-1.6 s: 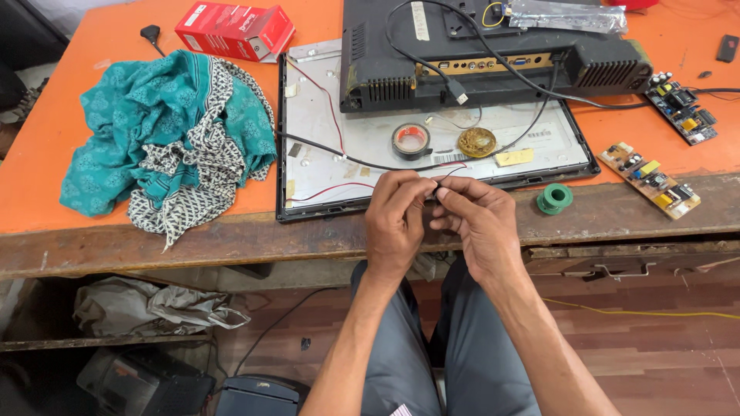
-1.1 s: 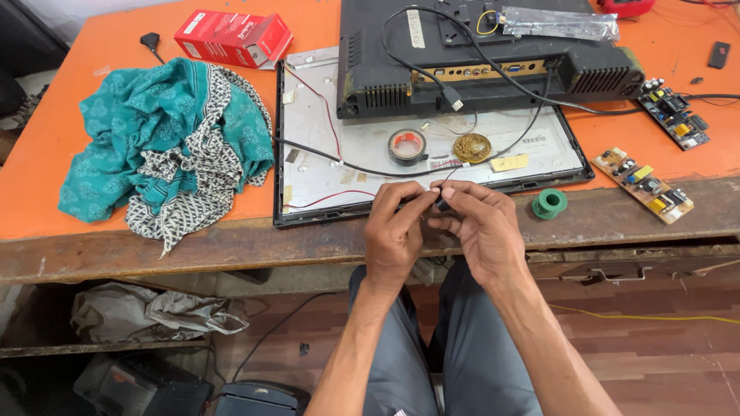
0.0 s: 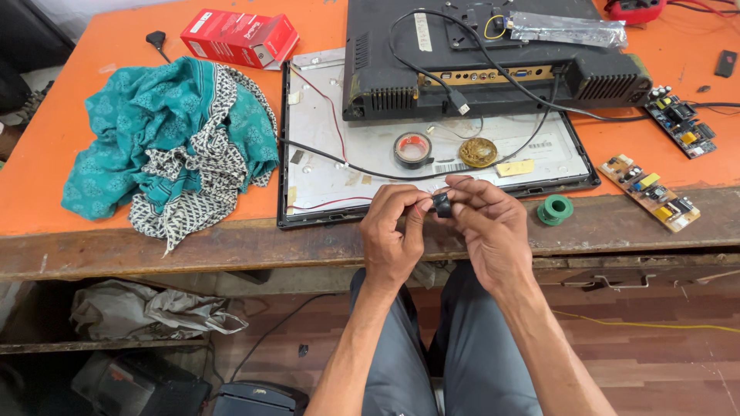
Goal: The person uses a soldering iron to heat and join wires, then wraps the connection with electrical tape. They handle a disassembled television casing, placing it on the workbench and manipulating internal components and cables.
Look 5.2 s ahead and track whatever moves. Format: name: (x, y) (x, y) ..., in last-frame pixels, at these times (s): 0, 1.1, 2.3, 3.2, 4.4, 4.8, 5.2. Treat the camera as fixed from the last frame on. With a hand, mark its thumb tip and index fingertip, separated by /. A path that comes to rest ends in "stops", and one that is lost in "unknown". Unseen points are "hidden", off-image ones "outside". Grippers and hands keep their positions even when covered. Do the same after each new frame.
piece of black electrical tape: (442, 205) (433, 188) (437, 204) (435, 207) (443, 205) (446, 213) (443, 214)
left hand: (431, 198)/(425, 195) (431, 213)/(438, 197) (429, 200)/(428, 191) (425, 197)/(425, 196) (426, 198)/(430, 178) (427, 198)/(429, 188) (430, 202)/(430, 195)
right hand: (457, 204)/(454, 181) (454, 195)/(459, 180) (448, 200)/(445, 186) (442, 212)/(442, 192) (463, 191)/(458, 181) (469, 184)/(457, 186) (474, 188)/(462, 196)

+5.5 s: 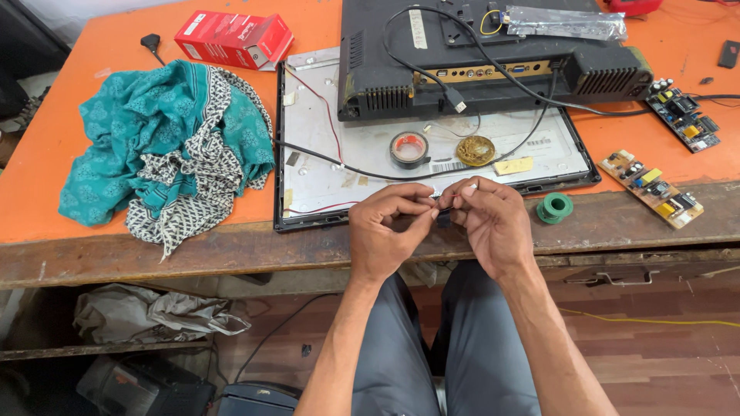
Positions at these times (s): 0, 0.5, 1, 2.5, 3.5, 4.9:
left hand: (432, 211)/(432, 206) (432, 222)/(425, 225) (431, 225)/(424, 228) (425, 217)/(421, 220) stops
right hand: (470, 188)/(461, 202) (467, 190)/(460, 208) (461, 188)/(445, 204) (729, 146)/(730, 143) outside outside/(731, 275)

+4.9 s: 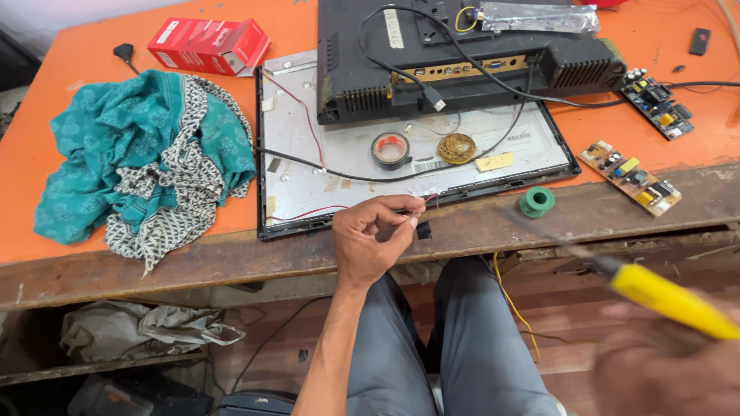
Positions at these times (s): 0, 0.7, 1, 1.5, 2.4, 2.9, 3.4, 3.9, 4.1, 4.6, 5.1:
yellow soldering iron: (653, 291) (552, 293) (550, 291) (551, 285) (555, 285) (551, 285) (671, 287) outside outside outside hidden
right hand: outside/(707, 266) (605, 317)/(603, 304) (598, 312)/(598, 300) (603, 307)/(597, 294) (612, 308)/(607, 297) (605, 308)/(601, 295) outside/(703, 319) unknown

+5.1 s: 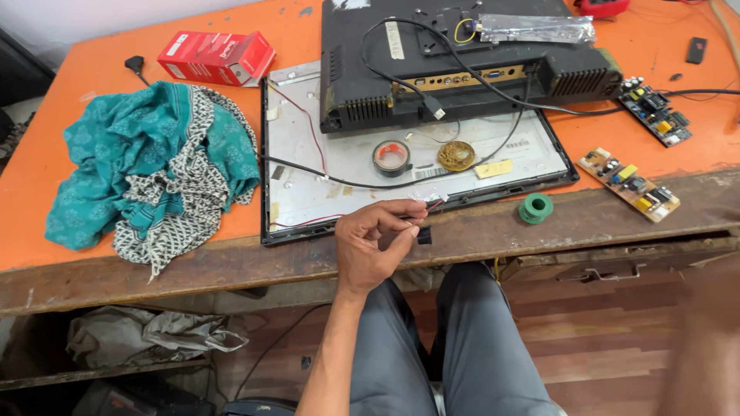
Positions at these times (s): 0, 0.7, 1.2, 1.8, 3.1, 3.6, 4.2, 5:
thin red and black wire: (414, 216) (422, 218) (424, 218) (423, 216) (424, 218) (423, 221) (421, 228) (427, 224)
left hand: (414, 229)/(410, 228) (418, 228)/(424, 209) (420, 222)/(425, 212) (417, 221)/(422, 209) (425, 224)/(426, 213) (424, 227)/(422, 220) (420, 222)/(414, 231) (428, 222)/(428, 219)
right hand: (677, 217)/(718, 192) (457, 214)/(452, 204) (464, 223)/(451, 210) (445, 235)/(445, 214) (443, 225)/(437, 216) (442, 225)/(442, 222) (445, 243)/(432, 230) (453, 231)/(441, 224)

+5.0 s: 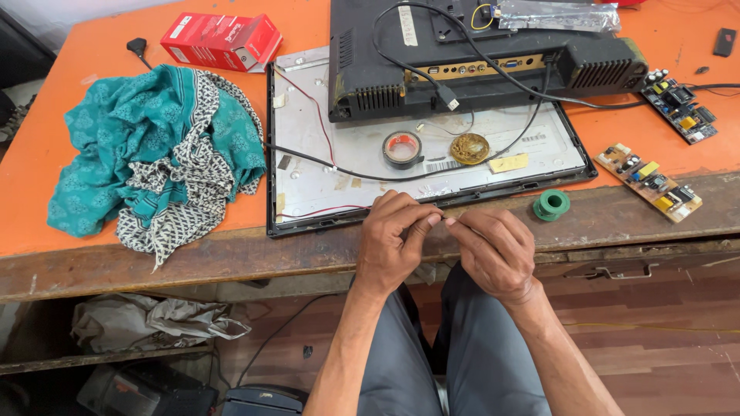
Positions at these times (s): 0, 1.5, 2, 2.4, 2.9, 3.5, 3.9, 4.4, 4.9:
thin red and black wire: (437, 217) (434, 213) (435, 214) (431, 215) (431, 211) (435, 213) (434, 216) (429, 219) (409, 209)
left hand: (438, 215)/(438, 211) (428, 216)/(435, 205) (423, 224)/(431, 210) (423, 222)/(430, 213) (422, 221)/(429, 206) (438, 219)/(439, 215) (438, 224)/(435, 214) (430, 222)/(426, 217) (407, 209)/(415, 198)
right hand: (464, 224)/(452, 217) (456, 222)/(454, 216) (453, 216)/(455, 211) (446, 219)/(447, 210) (447, 219)/(451, 213) (466, 217)/(450, 212) (455, 216)/(452, 206) (448, 220)/(451, 206) (456, 163)/(487, 120)

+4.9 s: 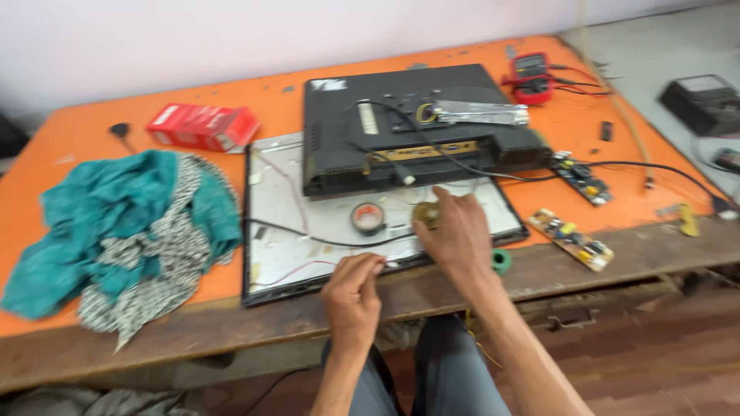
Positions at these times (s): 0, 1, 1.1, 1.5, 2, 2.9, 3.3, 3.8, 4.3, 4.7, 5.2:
thin red and black wire: (379, 263) (342, 258) (338, 261) (345, 254) (361, 266) (372, 270) (368, 273) (368, 271) (369, 275) (366, 267) (366, 267)
round tin of soldering flux: (427, 216) (631, 223) stops
roll of black electrical tape: (368, 217) (368, 217) (368, 221) (513, 202) hidden hidden (624, 206) stops
long silver plastic packet: (480, 113) (480, 113) (480, 113) (480, 113) (480, 113) (606, 96) (652, 146) stops
black HDMI cable: (480, 172) (480, 172) (480, 172) (480, 172) (480, 172) (480, 172) (480, 172) (466, 125) (684, 129) (630, 134) (641, 140)
left hand: (377, 264)/(384, 253) (350, 259)/(353, 256) (348, 259)/(350, 257) (353, 260)/(355, 254) (378, 276)/(385, 258) (376, 271)/(379, 255) (377, 270)/(382, 255) (376, 271)/(380, 254) (380, 271)/(386, 253) (335, 228)/(319, 189) (333, 209)/(304, 163)
right hand: (417, 221)/(438, 185) (413, 234)/(410, 208) (381, 235)/(373, 214) (505, 208)/(496, 185) (594, 200)/(603, 177) (565, 121)/(545, 115) (584, 151)/(583, 116) (470, 138)/(461, 125) (683, 122)/(693, 104) (602, 153)/(622, 112) (534, 170)/(513, 128)

